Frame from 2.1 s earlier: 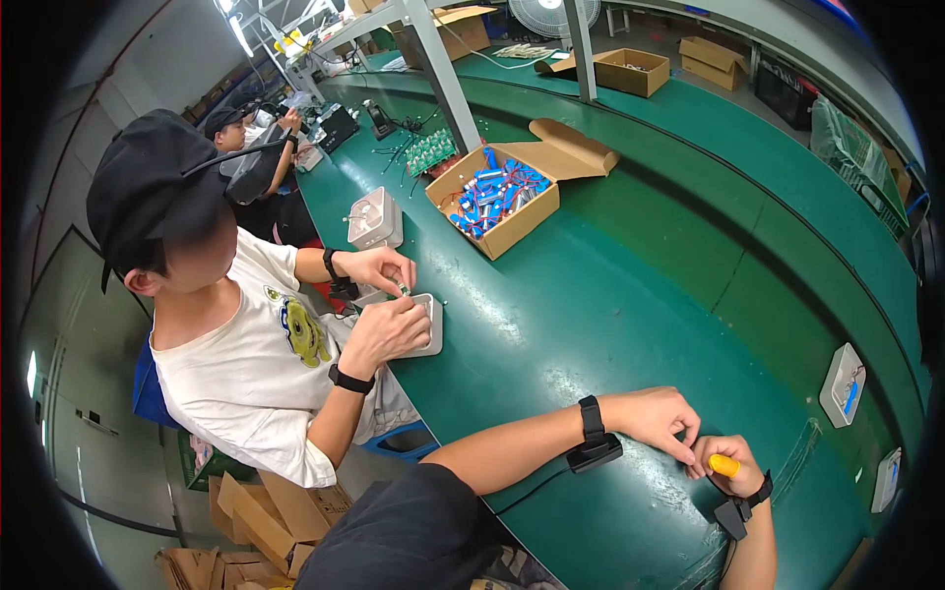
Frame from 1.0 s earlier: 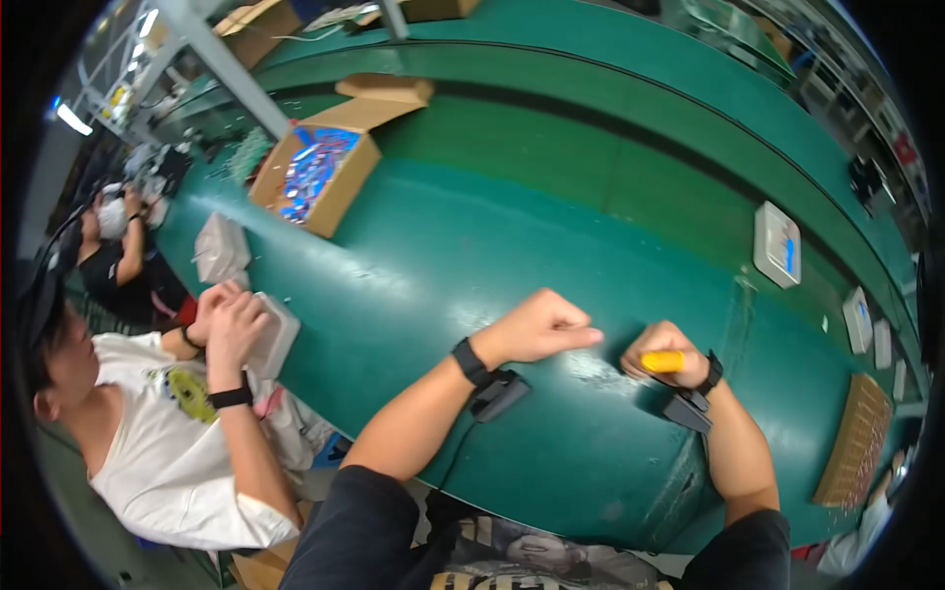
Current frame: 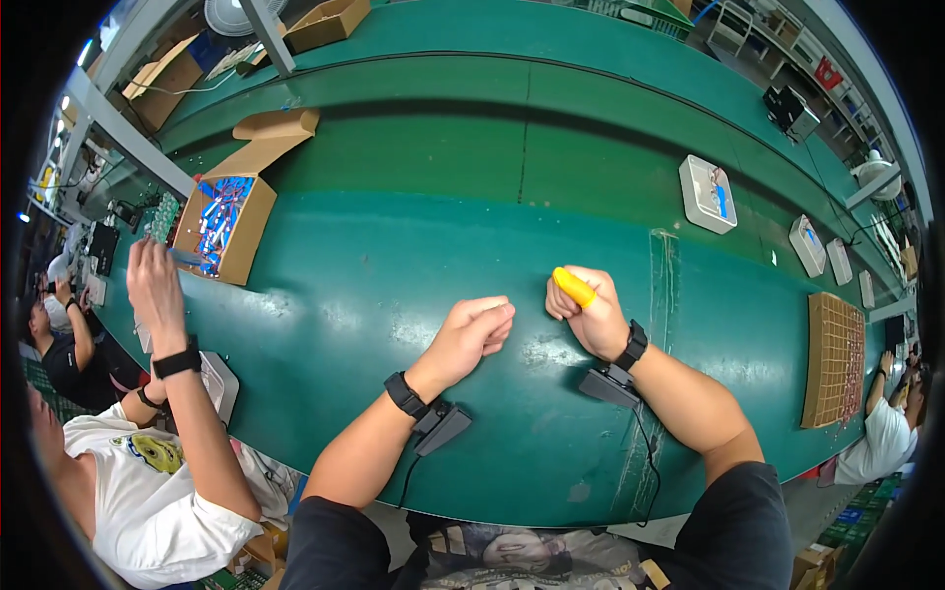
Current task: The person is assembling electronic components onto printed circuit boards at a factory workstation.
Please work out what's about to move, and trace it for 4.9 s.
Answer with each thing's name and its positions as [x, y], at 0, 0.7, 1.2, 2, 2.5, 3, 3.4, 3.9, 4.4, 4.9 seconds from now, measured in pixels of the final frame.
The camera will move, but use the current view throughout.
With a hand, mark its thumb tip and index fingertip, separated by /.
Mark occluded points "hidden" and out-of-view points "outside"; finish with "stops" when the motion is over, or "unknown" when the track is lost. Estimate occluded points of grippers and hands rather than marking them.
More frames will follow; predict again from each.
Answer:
left hand: [507, 297]/[482, 332] [518, 361]/[544, 292] [507, 382]/[540, 303] [516, 378]/[550, 314] [529, 382]/[526, 290] [546, 586]/[520, 582] [565, 557]/[529, 571] [585, 549]/[551, 556] [577, 526]/[567, 527] [580, 506]/[569, 503]
right hand: [558, 274]/[573, 310] [499, 360]/[500, 302] [508, 382]/[505, 313] [520, 369]/[503, 315] [520, 306]/[489, 273] [456, 346]/[461, 402] [438, 360]/[455, 414] [422, 374]/[443, 427] [420, 380]/[445, 433] [412, 378]/[440, 433]

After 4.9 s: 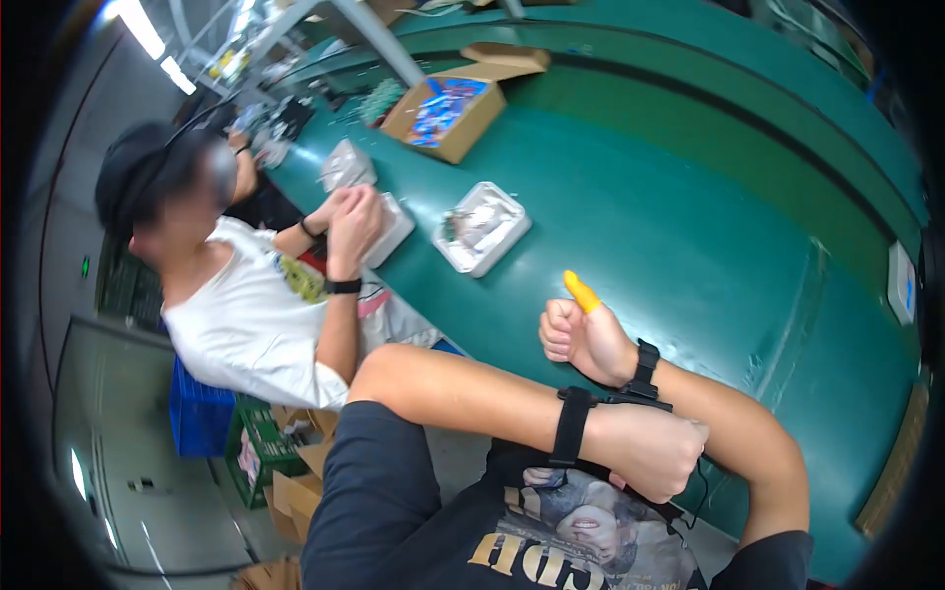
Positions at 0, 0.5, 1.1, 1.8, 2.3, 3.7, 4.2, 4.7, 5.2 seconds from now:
left hand: [650, 465]/[644, 455] [670, 414]/[647, 407] [718, 311]/[700, 341] [748, 337]/[741, 361] [768, 316]/[764, 341] [729, 230]/[745, 227] [731, 227]/[746, 230] stops
right hand: [569, 271]/[571, 331] [557, 276]/[563, 326] [601, 512]/[623, 502] [629, 531]/[644, 522] [656, 482]/[666, 473] [749, 210]/[737, 251] [742, 210]/[729, 240] stops

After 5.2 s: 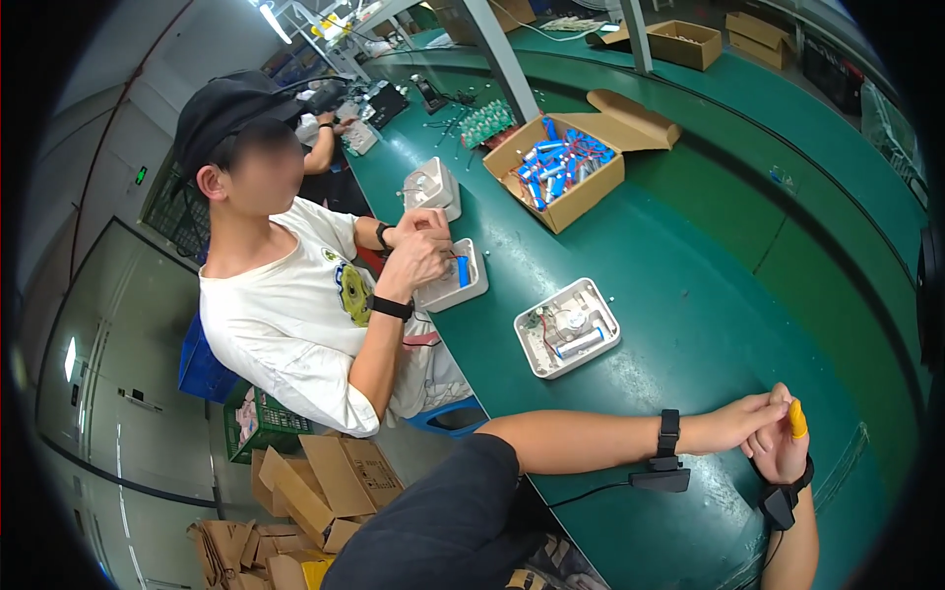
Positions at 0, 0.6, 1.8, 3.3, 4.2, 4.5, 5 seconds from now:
left hand: [782, 399]/[794, 404] [787, 404]/[794, 402] [776, 443]/[784, 422] [741, 454]/[764, 435] [745, 458]/[767, 448] [752, 441]/[770, 421] [764, 394]/[770, 401]
right hand: [800, 394]/[776, 410] [796, 393]/[774, 422] [770, 403]/[762, 434] [719, 425]/[712, 427] [705, 439]/[704, 436] [718, 423]/[714, 431] [771, 385]/[731, 431]

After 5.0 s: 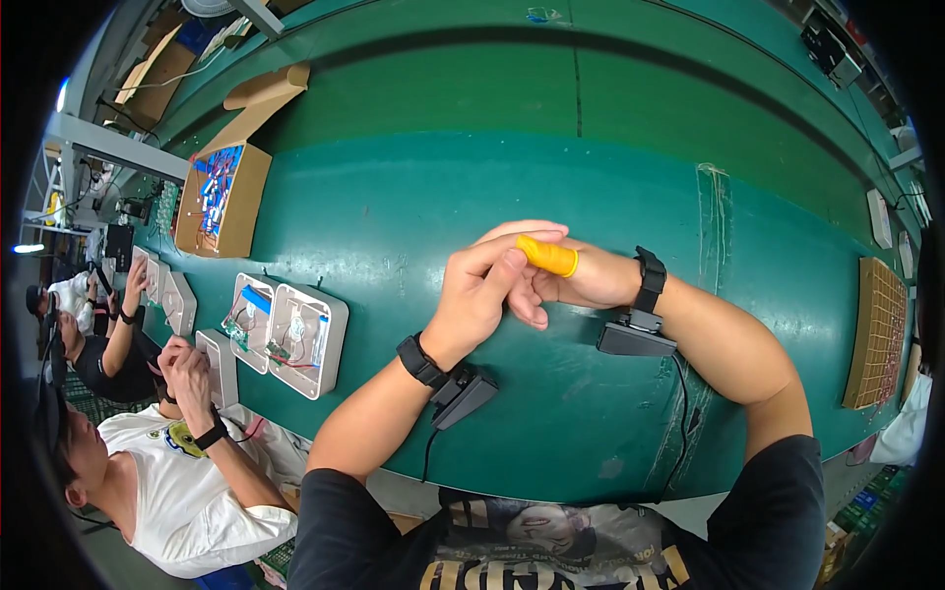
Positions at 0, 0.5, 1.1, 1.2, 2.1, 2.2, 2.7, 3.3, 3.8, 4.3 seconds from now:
white plastic housing: [306, 341] [306, 341] [306, 341] [306, 341] [395, 333] [448, 343] [532, 367] [523, 379] [524, 376] [522, 366]
green circuit board: [278, 353] [278, 353] [278, 353] [278, 353] hidden hidden hidden [507, 316] [517, 316] [502, 319]
blue cylindrical battery: [320, 339] [320, 339] [320, 339] [320, 339] [418, 324] [477, 349] [547, 382] [547, 382] [549, 386] [536, 393]
left hand: [518, 247]/[550, 238] [515, 249]/[555, 250] [496, 225]/[537, 225] [510, 219]/[537, 214] [439, 390]/[434, 373] [464, 402]/[465, 387] [492, 333]/[486, 316] [496, 311]/[500, 300] [509, 315]/[515, 301] [503, 386]/[522, 373]
right hand: [521, 230]/[520, 307] [521, 241]/[569, 322] [534, 234]/[588, 295] [554, 232]/[599, 279] [479, 356]/[469, 340] [499, 357]/[481, 337] [562, 357]/[546, 336] [543, 338]/[527, 332] [548, 340]/[535, 329] [544, 327]/[533, 318]

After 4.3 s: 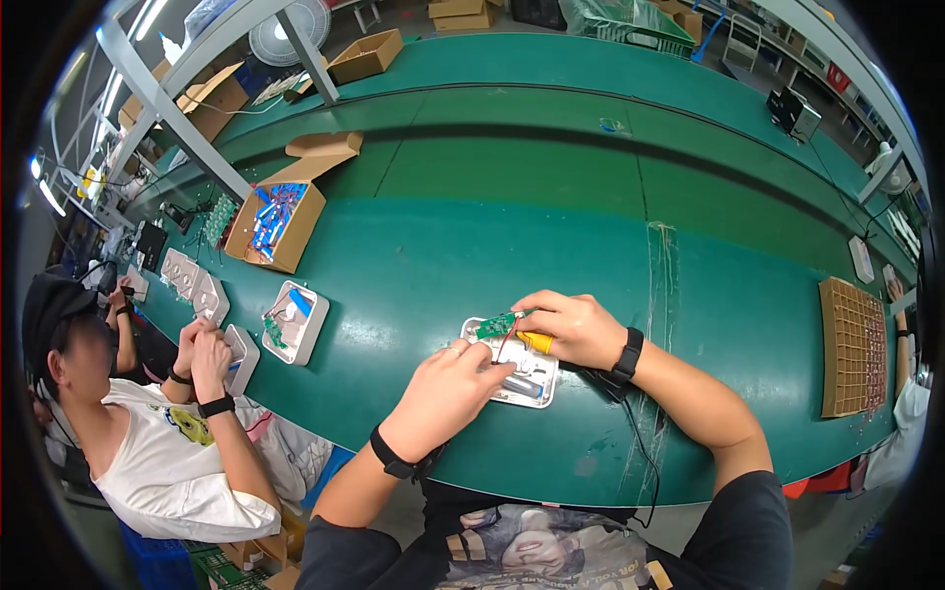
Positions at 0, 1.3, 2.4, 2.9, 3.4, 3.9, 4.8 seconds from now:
white plastic housing: [511, 364] [513, 364] [531, 385] [535, 391] [537, 388] [519, 363] [514, 364]
green circuit board: [498, 326] [507, 318] [514, 341] [511, 347] [514, 352] [481, 334] [480, 334]
blue cylindrical battery: [521, 386] [513, 295] [513, 295] [513, 295] [513, 295] [570, 306] [555, 309]
left hand: [495, 383]/[511, 369] [482, 372]/[470, 336] [500, 364]/[502, 353] [509, 370]/[514, 359] [515, 372]/[517, 366] [493, 353]/[489, 349] [492, 353]/[488, 349]
right hand: [529, 338]/[521, 327] [535, 335]/[534, 326] [546, 352]/[534, 345] [562, 356]/[549, 352] [548, 306]/[535, 297] [574, 317]/[561, 301] [541, 378]/[531, 361]

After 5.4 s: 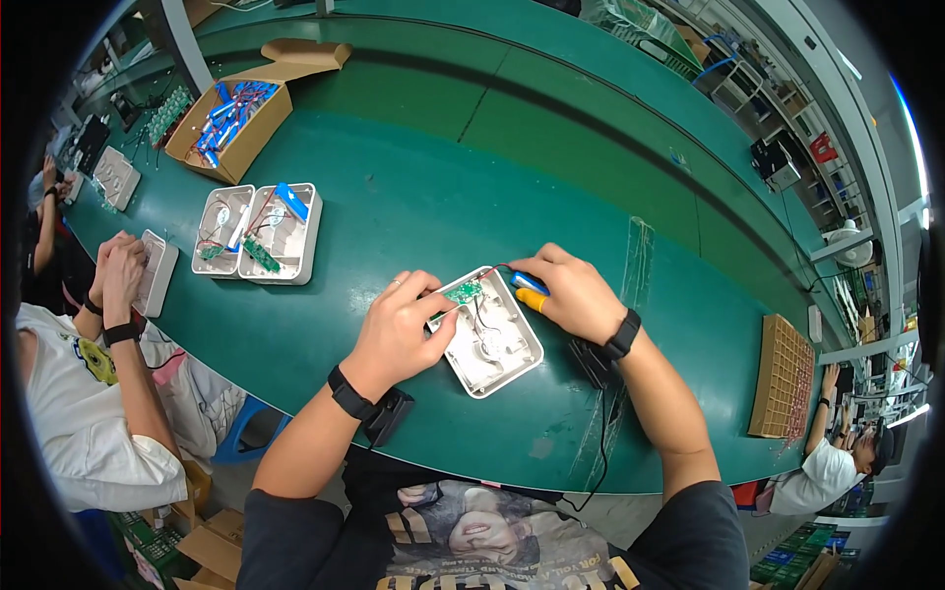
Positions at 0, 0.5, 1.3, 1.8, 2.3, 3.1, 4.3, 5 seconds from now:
white plastic housing: [486, 332] [479, 329] [483, 329] [475, 326] [500, 317] [671, 179] stops
white plastic housing: [281, 233] [281, 233] [281, 233] [281, 233] [281, 233] [421, 247] [461, 323] [477, 352]
green circuit board: [462, 294] [454, 291] [461, 288] [456, 288] [482, 277] [673, 155] stops
blue cylindrical battery: [530, 285] [518, 329] [513, 335] [499, 316] [523, 315] [686, 190] stops
green circuit board: [261, 255] [261, 255] [261, 255] [261, 255] [261, 255] [393, 256] [469, 271] [455, 314]
blue cylindrical battery: [292, 202] [292, 202] [292, 202] [292, 202] [292, 202] [457, 235] hidden hidden
left hand: [451, 315]/[449, 308] [454, 313]/[450, 310] [453, 315]/[449, 308] [453, 314]/[447, 310] [439, 294]/[431, 267] [414, 321]/[412, 289] [449, 277]/[447, 262] [445, 334]/[444, 291]
right hand: [526, 290]/[524, 270] [509, 324]/[508, 299] [503, 303]/[503, 296] [520, 337]/[514, 306] [537, 369]/[543, 351] [486, 244]/[485, 214] [491, 295]/[481, 280] [494, 306]/[486, 295]

